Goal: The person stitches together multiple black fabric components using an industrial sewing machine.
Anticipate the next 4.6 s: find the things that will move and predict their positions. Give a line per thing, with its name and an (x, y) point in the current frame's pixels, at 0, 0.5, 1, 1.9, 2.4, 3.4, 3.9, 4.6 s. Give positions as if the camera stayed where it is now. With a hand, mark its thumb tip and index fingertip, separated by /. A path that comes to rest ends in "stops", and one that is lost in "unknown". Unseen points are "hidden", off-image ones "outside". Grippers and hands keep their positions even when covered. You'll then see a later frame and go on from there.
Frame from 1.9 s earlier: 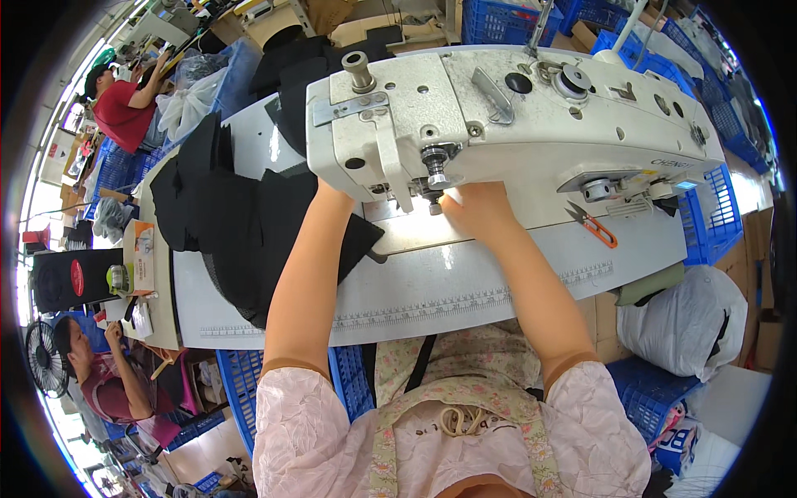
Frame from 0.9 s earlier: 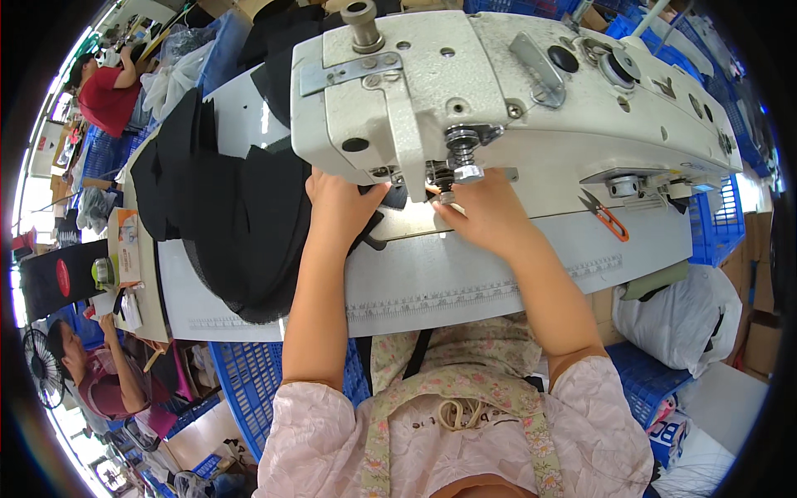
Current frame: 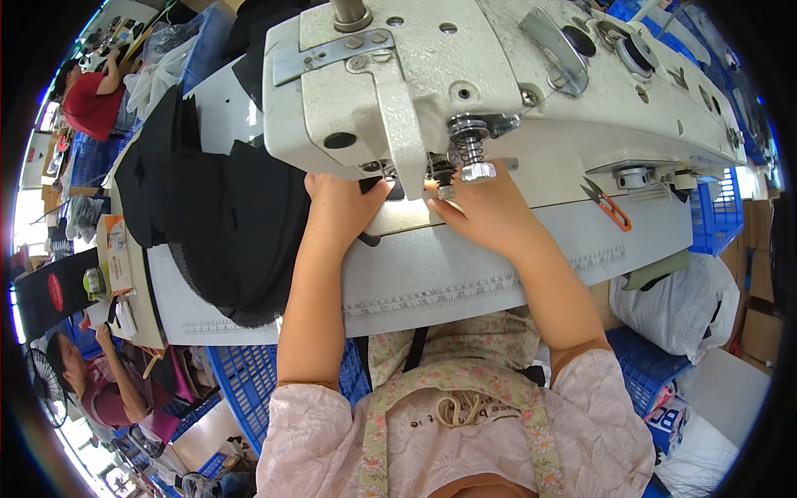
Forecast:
black mesh fabric piece: (384, 188) (380, 187) (372, 183) hidden hidden (279, 148) (230, 197) (230, 197)
black mesh fabric piece: hidden hidden hidden hidden hidden (260, 87) (260, 87) (236, 72)
left hand: (383, 184)/(369, 171) (390, 183)/(365, 178) (385, 182)/(369, 177) (374, 173)/(367, 159) (367, 171)/(361, 167) (330, 156)/(321, 158) (171, 258)/(149, 257) (265, 97)/(252, 95)
right hand: (442, 203)/(445, 196) (442, 206)/(443, 198) (442, 206)/(442, 197) (438, 202)/(443, 193) (438, 204)/(439, 193) (428, 201)/(441, 180) (432, 197)/(441, 180) (418, 204)/(431, 183)

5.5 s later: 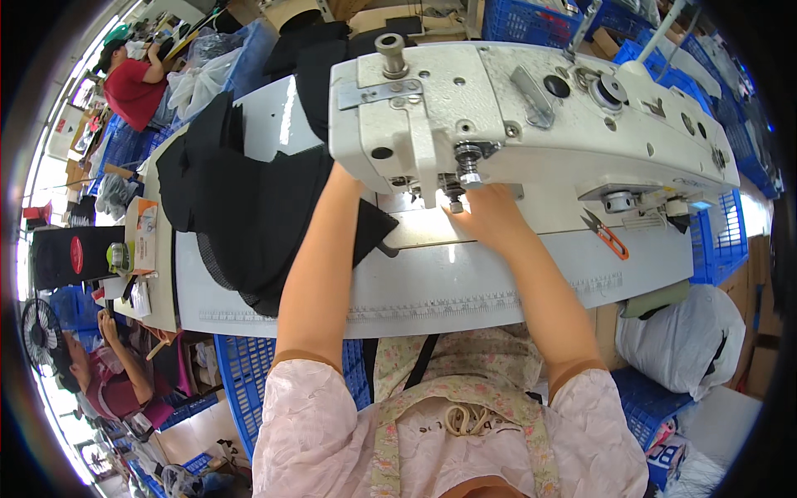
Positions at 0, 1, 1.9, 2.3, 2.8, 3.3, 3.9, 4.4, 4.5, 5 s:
black mesh fabric piece: (318, 110) hidden (400, 211) (405, 210) (408, 209) (402, 209) (394, 205) hidden hidden hidden
left hand: (390, 118)/(374, 94) (384, 159)/(379, 138) (401, 203)/(391, 188) (405, 204)/(395, 189) (406, 207)/(398, 190) (408, 211)/(401, 192) (402, 206)/(398, 191) (398, 197)/(394, 183) stops
right hand: (443, 204)/(464, 194) (452, 216)/(463, 213) (453, 221)/(454, 211) (456, 218)/(457, 211) (457, 220)/(460, 212) (456, 222)/(458, 215) (456, 220)/(456, 213) (442, 221)/(472, 198) (447, 221)/(465, 209) (446, 221)/(464, 205)

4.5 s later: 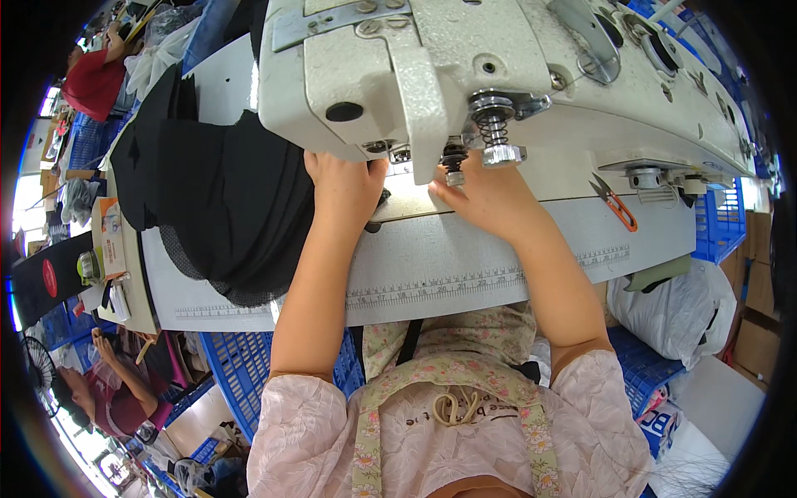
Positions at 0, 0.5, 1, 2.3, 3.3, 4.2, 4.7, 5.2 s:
black mesh fabric piece: hidden hidden (296, 132) (219, 175) stops
black mesh fabric piece: hidden hidden hidden (281, 39) (282, 35) (269, 41) (367, 165) (379, 175)
left hand: (375, 159)/(369, 143) (374, 160)/(370, 144) (376, 151)/(373, 139) (292, 72)/(267, 81) (287, 74)/(267, 77) (341, 77)/(328, 65) (377, 140)/(367, 109) (385, 170)/(367, 153)
right hand: (436, 188)/(458, 173) (434, 188)/(455, 167) (431, 194)/(462, 169) (441, 187)/(457, 178) (435, 183)/(456, 177) (437, 174)/(448, 146) (444, 181)/(454, 171) (446, 183)/(459, 179)

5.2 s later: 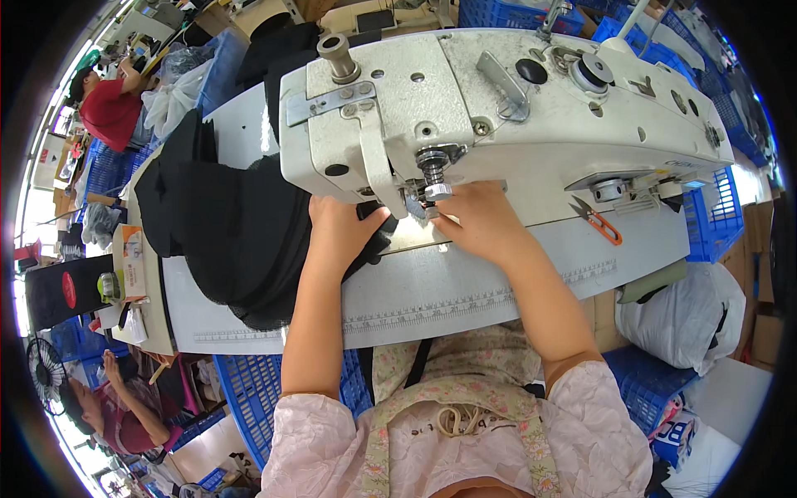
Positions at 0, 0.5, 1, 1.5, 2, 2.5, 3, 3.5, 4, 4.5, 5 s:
black mesh fabric piece: (379, 214) (382, 214) (384, 215) (378, 213) (372, 211) hidden hidden hidden (304, 163) (310, 173) (255, 220)
left hand: (384, 209)/(368, 195) (381, 203)/(374, 189) (386, 217)/(379, 196) (393, 212)/(377, 206) (382, 212)/(377, 194) (376, 201)/(373, 186) (374, 205)/(371, 187) (375, 199)/(372, 183) (350, 187)/(344, 178) (303, 187)/(306, 185) (211, 254)/(202, 254)
right hand: (436, 218)/(448, 213) (442, 222)/(440, 214) (433, 226)/(452, 192) (433, 227)/(451, 192) (428, 225)/(456, 191) (421, 224)/(447, 191) (435, 221)/(440, 219) (434, 223)/(443, 221) (428, 219)/(448, 217) (439, 220)/(457, 188) (435, 215)/(455, 206)

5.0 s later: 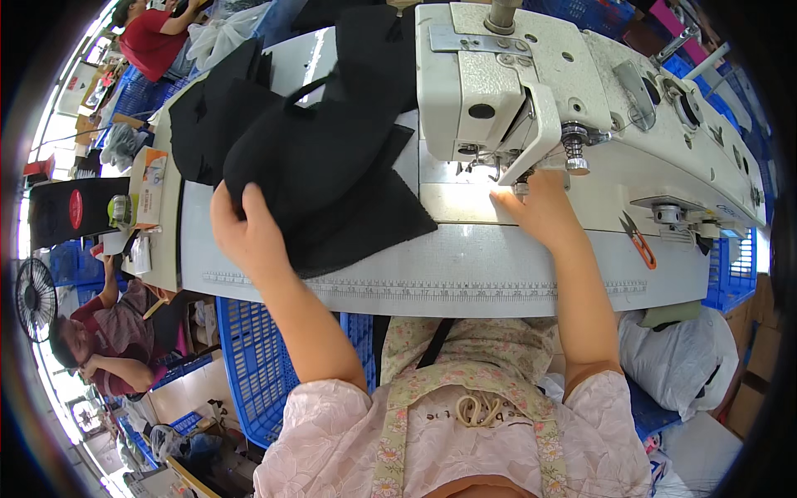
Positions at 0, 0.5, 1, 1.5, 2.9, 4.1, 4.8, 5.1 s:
black mesh fabric piece: (311, 156) (307, 191) hidden hidden hidden hidden hidden hidden
stack of black fabric pieces: (330, 205) (317, 208) (226, 298) (312, 320) hidden hidden hidden hidden
black mesh fabric piece: hidden (369, 54) (369, 54) (369, 54) (364, 38) (367, 45) (357, 53) (444, 183)
left hand: (250, 184)/(239, 183) (269, 237)/(248, 227) (238, 338)/(223, 332) (287, 327)/(288, 334) (370, 80)/(344, 77) (420, 70)/(430, 66) (450, 132)/(452, 112) (439, 183)/(435, 160)
right hand: (497, 195)/(517, 191) (503, 193)/(523, 184) (504, 190)/(499, 153) (495, 193)/(504, 176) (499, 185)/(504, 172) (498, 187)/(506, 147) (500, 186)/(511, 182) (503, 205)/(503, 195)

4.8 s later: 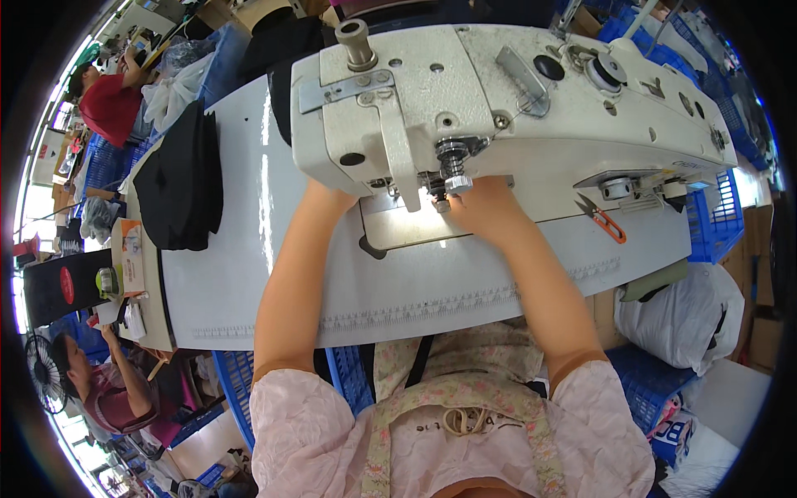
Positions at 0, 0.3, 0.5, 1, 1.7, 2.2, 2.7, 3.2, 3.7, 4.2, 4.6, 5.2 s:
black mesh fabric piece: (281, 106) (387, 210) (388, 210) (388, 207) (390, 205) (383, 203) (379, 199) (374, 198) (373, 199) (286, 119) (274, 164) (221, 227)
left hand: (382, 160)/(381, 140) (383, 211)/(375, 189) (386, 209)/(372, 191) (384, 203)/(377, 189) (390, 199)/(381, 189) (394, 203)/(383, 196) (385, 195)/(377, 189) (380, 192)/(380, 182) (379, 195)/(378, 186) (376, 185)/(380, 172) (248, 201)/(253, 214) (279, 126)/(263, 123)
right hand: (442, 200)/(454, 193) (446, 219)/(445, 209) (446, 221)/(444, 210) (434, 219)/(460, 188) (433, 220)/(460, 186) (444, 221)/(447, 216) (428, 215)/(459, 189) (429, 217)/(452, 198) (428, 217)/(459, 192) (429, 218)/(446, 199) (436, 219)/(442, 191) (437, 211)/(463, 205)

